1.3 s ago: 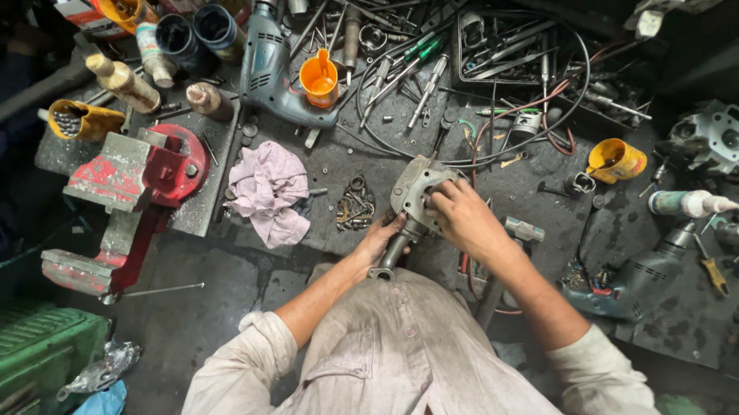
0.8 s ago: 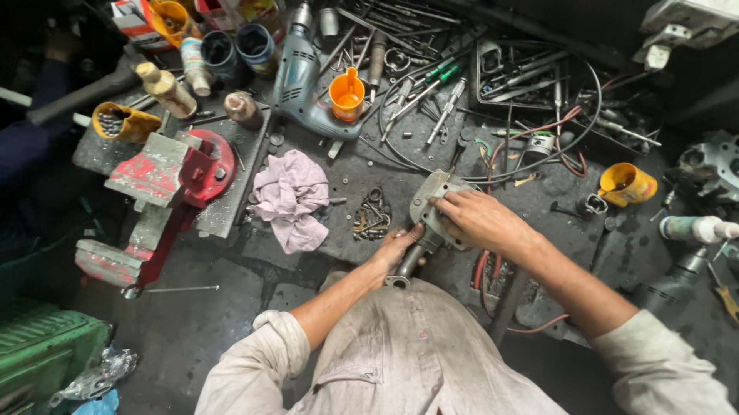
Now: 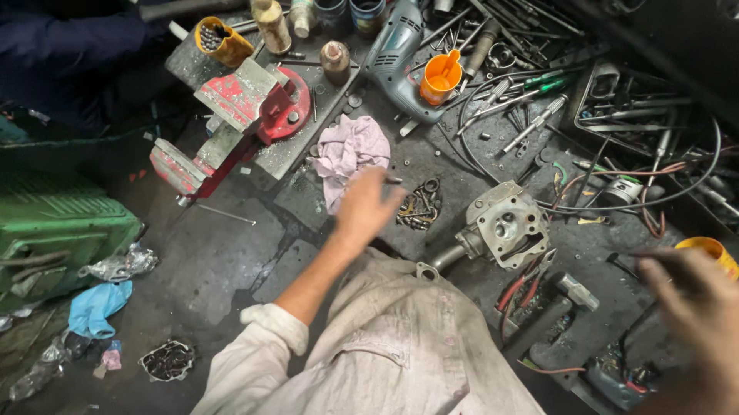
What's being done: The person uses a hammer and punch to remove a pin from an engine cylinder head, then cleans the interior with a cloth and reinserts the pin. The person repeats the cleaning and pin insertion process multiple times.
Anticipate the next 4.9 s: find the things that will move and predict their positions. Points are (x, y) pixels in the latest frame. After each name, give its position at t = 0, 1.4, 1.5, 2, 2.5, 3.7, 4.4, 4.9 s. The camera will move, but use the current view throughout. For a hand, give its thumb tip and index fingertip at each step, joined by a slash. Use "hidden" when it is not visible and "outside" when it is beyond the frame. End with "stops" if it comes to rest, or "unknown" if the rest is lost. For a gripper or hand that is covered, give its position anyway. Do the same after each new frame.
grey metal cylinder head with pipe: (506, 227) (506, 227) (506, 227) (506, 227) (506, 227) (506, 227) (510, 225) (543, 227)
pink cloth rag: (350, 156) (415, 196) (407, 171) (407, 206) (397, 211) (361, 170) stops
thin steel valve pin: hidden (463, 216) (455, 235) (470, 219) (449, 201) (512, 236) (512, 237) hidden
left hand: (403, 192)/(387, 177) (444, 184)/(445, 167) (425, 163)/(428, 146) (425, 190)/(436, 185) (431, 187)/(446, 202) (437, 218)/(431, 206) (459, 232)/(451, 227) (491, 273)/(504, 233)
right hand: (653, 266)/(652, 256) (463, 245)/(473, 238) (473, 269)/(478, 271) (481, 249)/(475, 253) (465, 234)/(455, 228) (526, 232)/(539, 220) (527, 234)/(538, 239) (554, 248)/(568, 254)

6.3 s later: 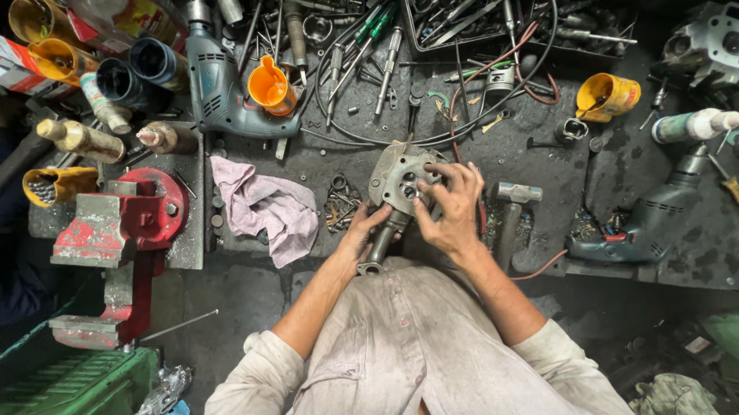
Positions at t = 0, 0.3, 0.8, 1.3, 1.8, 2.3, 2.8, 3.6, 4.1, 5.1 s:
left hand: (388, 208)/(386, 198) (390, 209)/(387, 200) (392, 209)/(392, 196) (393, 208)/(390, 198) (393, 208)/(388, 198) (393, 207)/(395, 199) (400, 204)/(401, 197) stops
right hand: (416, 201)/(422, 190) (407, 202)/(412, 195) (413, 200)/(416, 192) (414, 200)/(420, 186) (413, 201)/(422, 184) (411, 202)/(410, 186) (442, 174)/(445, 151) (432, 204)/(431, 196) (427, 201)/(428, 187) (425, 208)/(425, 198)

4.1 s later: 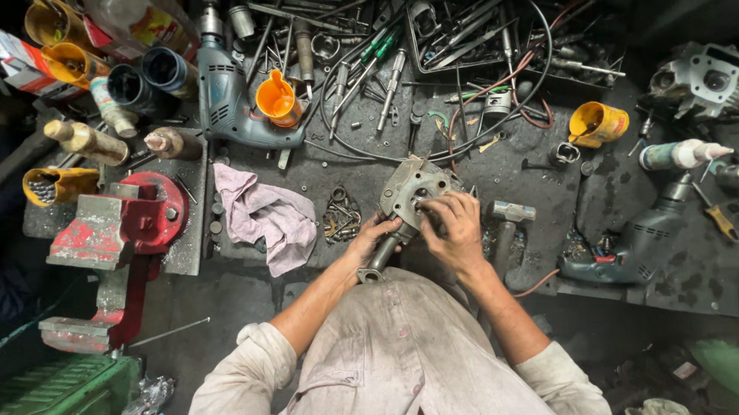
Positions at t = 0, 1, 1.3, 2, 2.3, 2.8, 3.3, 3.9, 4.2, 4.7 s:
pink cloth rag: (268, 216) (268, 216) (268, 216) (268, 216) (268, 216) (268, 216) (268, 216) (268, 216) (268, 216) (314, 226)
thin steel valve pin: (419, 204) (422, 206) (422, 206) (423, 208) (423, 207) (419, 204) (428, 205) (439, 206) (366, 221) (315, 213)
left hand: (398, 220)/(402, 211) (398, 221)/(401, 212) (398, 220)/(403, 210) (399, 220)/(402, 212) (398, 220)/(402, 211) (399, 218)/(403, 210) (398, 217)/(404, 209) (279, 215)/(258, 213) (247, 215)/(237, 216) (327, 229)/(333, 195)

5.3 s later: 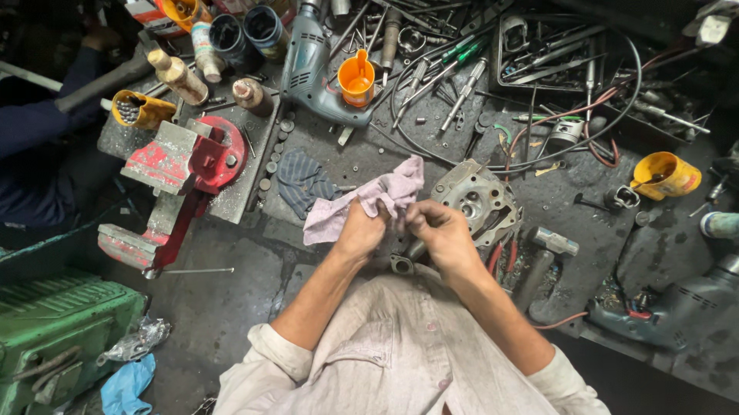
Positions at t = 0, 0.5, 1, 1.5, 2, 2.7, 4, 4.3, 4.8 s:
pink cloth rag: (369, 202) (361, 186) stops
thin steel valve pin: (404, 216) (441, 237) (458, 225) (476, 214) (469, 213) (467, 215) hidden (543, 206) (477, 215)
left hand: (396, 195)/(405, 195) (370, 189)/(381, 175) (318, 186)/(314, 162) (429, 222)/(420, 204) (438, 225)/(436, 207) (439, 224)/(432, 209) (443, 221)/(444, 217) stops
right hand: (409, 220)/(407, 219) (459, 260)/(463, 254) (504, 217)/(510, 197) (477, 209)/(493, 211) (461, 220)/(469, 218) (465, 225)/(478, 209) (563, 198)/(583, 199) (559, 198)/(593, 194) (475, 206)/(498, 210)

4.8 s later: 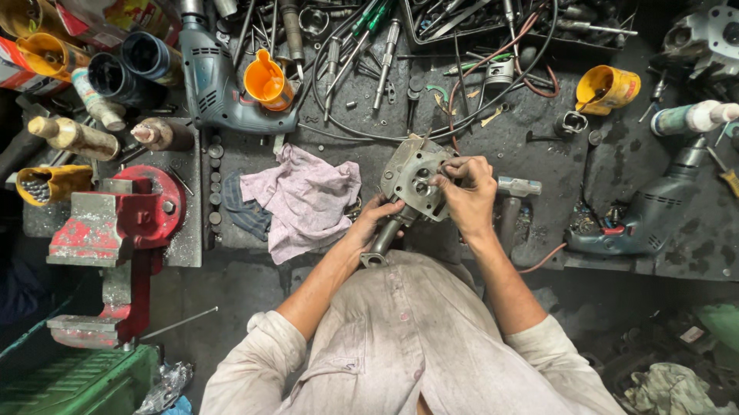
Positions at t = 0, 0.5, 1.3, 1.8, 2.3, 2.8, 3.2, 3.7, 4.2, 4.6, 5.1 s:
grey metal cylinder head with pipe: (418, 179) (417, 177) (420, 175) (419, 172) (418, 169) stops
thin steel valve pin: (432, 184) (427, 187) (424, 186) (426, 183) (427, 177) stops
left hand: (401, 200)/(405, 192) (401, 200)/(403, 191) (401, 200)/(406, 188) (403, 197)/(408, 187) (404, 190)/(409, 181) (404, 185)/(408, 175) (407, 182)/(413, 173) (404, 182)/(409, 177) (402, 186)/(407, 179) stops
right hand: (428, 176)/(451, 174) (421, 187)/(438, 191) (420, 194)/(428, 192) (422, 193)/(428, 187) (422, 189)/(430, 183) (421, 185)/(428, 180) (422, 184)/(429, 180) (421, 185)/(429, 180) (420, 186)/(425, 176) (423, 190)/(425, 176) (430, 188)/(426, 169)

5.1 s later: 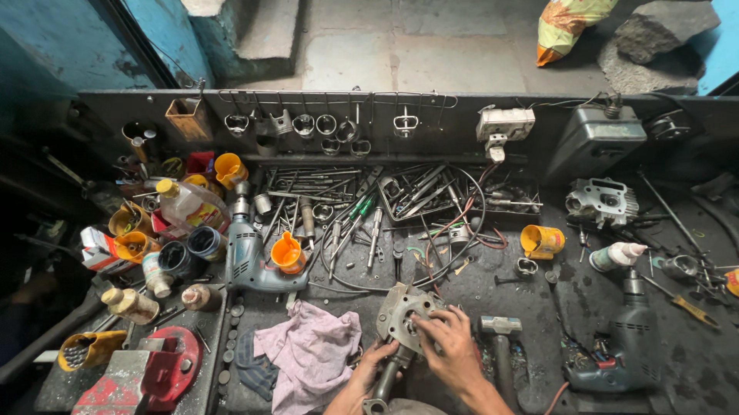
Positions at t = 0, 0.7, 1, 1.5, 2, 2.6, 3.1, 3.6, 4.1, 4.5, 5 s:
right hand: (420, 337)/(413, 319) (422, 342)/(411, 324) (420, 344)/(411, 328) (421, 342)/(412, 328) (420, 343)/(412, 329) (420, 342)/(413, 328) (418, 338)/(413, 322) (415, 340)/(414, 326) (420, 345)/(413, 331) (422, 349)/(414, 336) (419, 344)/(417, 324)

